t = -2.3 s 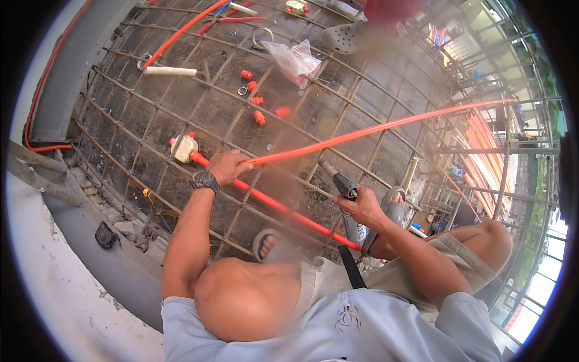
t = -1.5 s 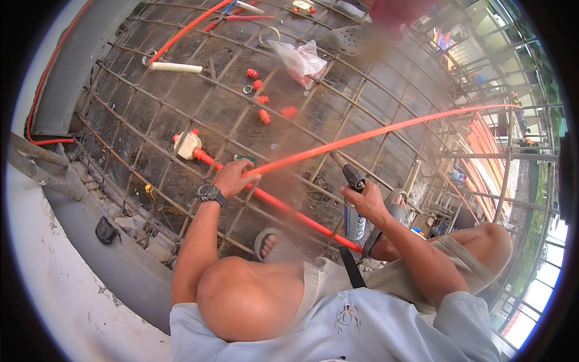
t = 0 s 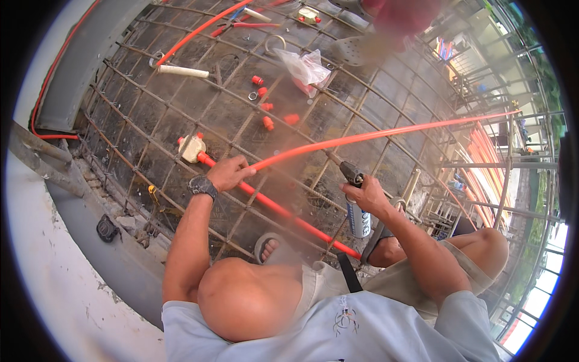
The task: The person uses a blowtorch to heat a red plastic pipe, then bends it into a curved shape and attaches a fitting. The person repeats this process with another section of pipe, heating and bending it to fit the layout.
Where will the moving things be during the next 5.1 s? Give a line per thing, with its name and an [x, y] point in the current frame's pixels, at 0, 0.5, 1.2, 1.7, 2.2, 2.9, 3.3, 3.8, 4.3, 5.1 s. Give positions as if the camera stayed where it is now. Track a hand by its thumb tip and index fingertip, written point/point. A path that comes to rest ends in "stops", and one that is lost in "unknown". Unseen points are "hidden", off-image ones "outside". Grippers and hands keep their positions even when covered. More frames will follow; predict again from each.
long orange-red plastic pipe: [380, 134] [380, 136] [376, 146] [370, 145] [367, 146] [367, 149] [366, 155] [366, 154] [362, 153] [361, 153]
blowtorch with blue and white gas canister: [358, 207] [357, 214] [349, 227] [345, 224] [343, 228] [356, 220] [349, 232] stops
left hand: [253, 170]/[245, 172] [252, 168]/[241, 176] [249, 188]/[244, 180] [248, 188]/[243, 180] [251, 191]/[242, 184] [252, 190]/[244, 186] [253, 195]/[246, 188] [253, 192]/[248, 184] [253, 192]/[244, 187] [255, 190]/[244, 190]
right hand: [344, 184]/[354, 188] [345, 190]/[354, 196] [344, 201]/[352, 211] [335, 198]/[344, 205] [336, 202]/[343, 209] [342, 194]/[352, 203] [339, 204]/[349, 211] [340, 198]/[348, 208] [338, 203]/[346, 211] [342, 205]/[347, 210]

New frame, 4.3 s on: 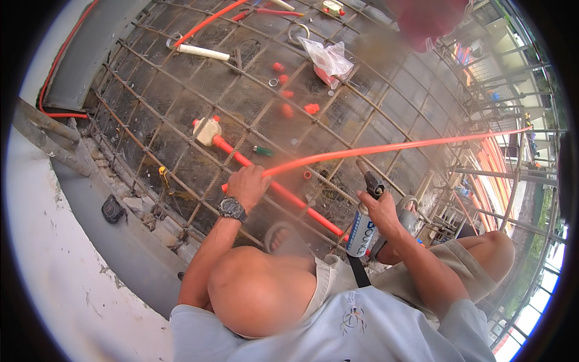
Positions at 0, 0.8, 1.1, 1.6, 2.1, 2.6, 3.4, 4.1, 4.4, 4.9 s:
blowtorch with blue and white gas canister: [365, 221] [364, 224] [343, 228] [347, 214] [350, 222] [347, 216] [353, 223] [362, 217] [364, 219] [365, 223]
left hand: [268, 179]/[259, 174] [271, 177]/[259, 177] [263, 182]/[257, 175] [256, 174]/[252, 179] [251, 178]/[247, 183] [252, 178]/[245, 182] [252, 183]/[247, 183] [251, 194]/[245, 189] [262, 194]/[251, 201] [266, 214]/[257, 209]
right hand: [354, 197]/[361, 205] [358, 199]/[362, 205] [329, 210]/[337, 211] [323, 197]/[336, 198] [323, 205]/[335, 203] [318, 200]/[329, 197] [338, 196]/[349, 202] [355, 191]/[364, 201] [356, 193]/[363, 202] [358, 194]/[364, 205]

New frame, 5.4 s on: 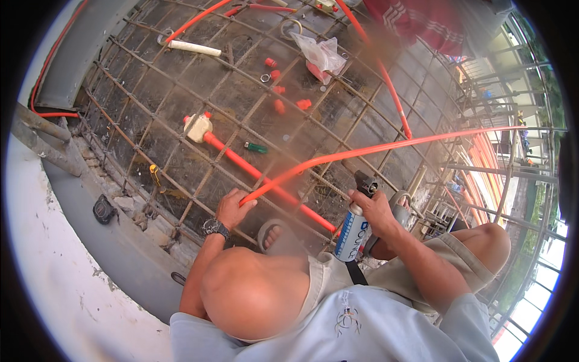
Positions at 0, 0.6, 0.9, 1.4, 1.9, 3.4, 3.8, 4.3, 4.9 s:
long orange-red plastic pipe: [375, 148] [376, 154] [376, 154] [375, 155] [373, 150] [357, 160] stops
blowtorch with blue and white gas canister: [356, 224] [362, 227] [364, 228] [361, 230] [359, 224] [203, 165] [190, 163] [169, 154] [174, 156]
left hand: [254, 204]/[248, 199] [250, 204]/[245, 197] [251, 204]/[245, 197] [250, 201]/[243, 196] [251, 200]/[246, 196] [266, 167]/[244, 142] [249, 166]/[227, 139] [207, 155]/[189, 145] [186, 157]/[177, 153]
right hand: [352, 193]/[355, 204] [355, 197]/[358, 207] [361, 197]/[362, 208] [354, 201]/[357, 211] [358, 192]/[364, 202] [245, 138]/[247, 125] [231, 132]/[237, 131] [257, 133]/[261, 147] [366, 162]/[363, 147]

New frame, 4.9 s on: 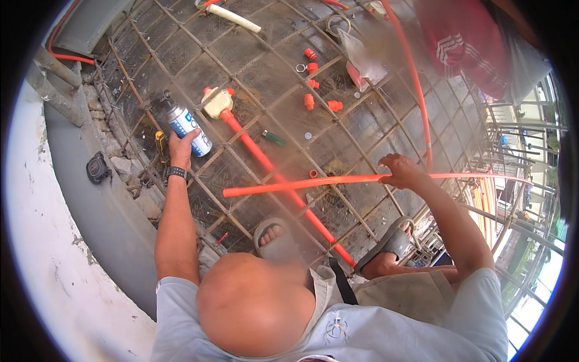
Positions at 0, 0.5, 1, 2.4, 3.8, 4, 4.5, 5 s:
long orange-red plastic pipe: [378, 177] [378, 176] [379, 171] [419, 112] [400, 98] [398, 97] [389, 94] [388, 101]
left hand: [197, 130]/[188, 124] [196, 134]/[180, 129] [293, 189]/[287, 168] [315, 116]/[306, 124] [286, 111]/[287, 121] [285, 110]/[285, 121] [283, 114]/[282, 122] [266, 118]/[252, 125]
right hand: [382, 181]/[382, 165] [377, 183]/[380, 175] [380, 178]/[385, 170] [422, 117]/[424, 122] [398, 101]/[398, 104] [396, 101]/[399, 105] [388, 96]/[390, 99] [389, 105]/[393, 110]

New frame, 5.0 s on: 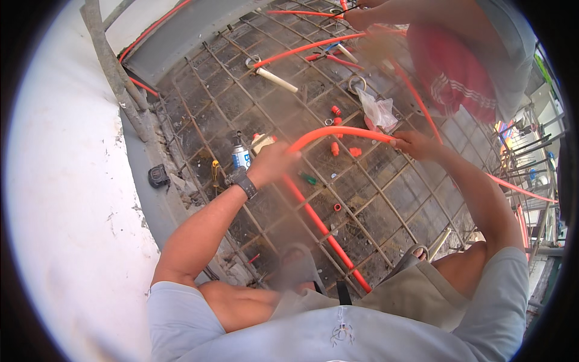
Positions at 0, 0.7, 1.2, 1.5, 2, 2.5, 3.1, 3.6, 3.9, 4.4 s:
long orange-red plastic pipe: [387, 138] [385, 133] [378, 140] [372, 162] [368, 175] stops
left hand: [299, 154]/[289, 160] [305, 156]/[296, 166] [304, 167]/[298, 176] [303, 189]/[296, 197] [308, 205]/[305, 213] [309, 208]/[308, 213] [312, 208]/[315, 212] stops
right hand: [390, 142]/[397, 148] [387, 137]/[393, 140] [379, 143]/[386, 145] [374, 163]/[382, 168] [370, 179]/[382, 182] [368, 182]/[377, 182] stops

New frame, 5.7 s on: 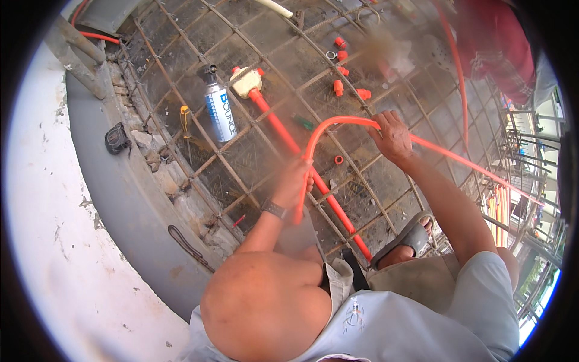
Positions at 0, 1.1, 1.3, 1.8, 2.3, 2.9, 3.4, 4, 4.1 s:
long orange-red plastic pipe: [373, 124] [390, 132] [390, 129] [388, 131] stops
left hand: [308, 160]/[312, 163] [307, 148]/[306, 142] [314, 134]/[313, 126] [314, 125]/[320, 124] [316, 128]/[322, 128] [316, 133]/[316, 130] [322, 149]/[318, 129] [304, 140]/[314, 150] [306, 141]/[315, 151]
right hand: [366, 128]/[373, 123] [306, 200]/[315, 186] [308, 199]/[315, 184] [308, 203]/[315, 183] [306, 205]/[313, 185] stops

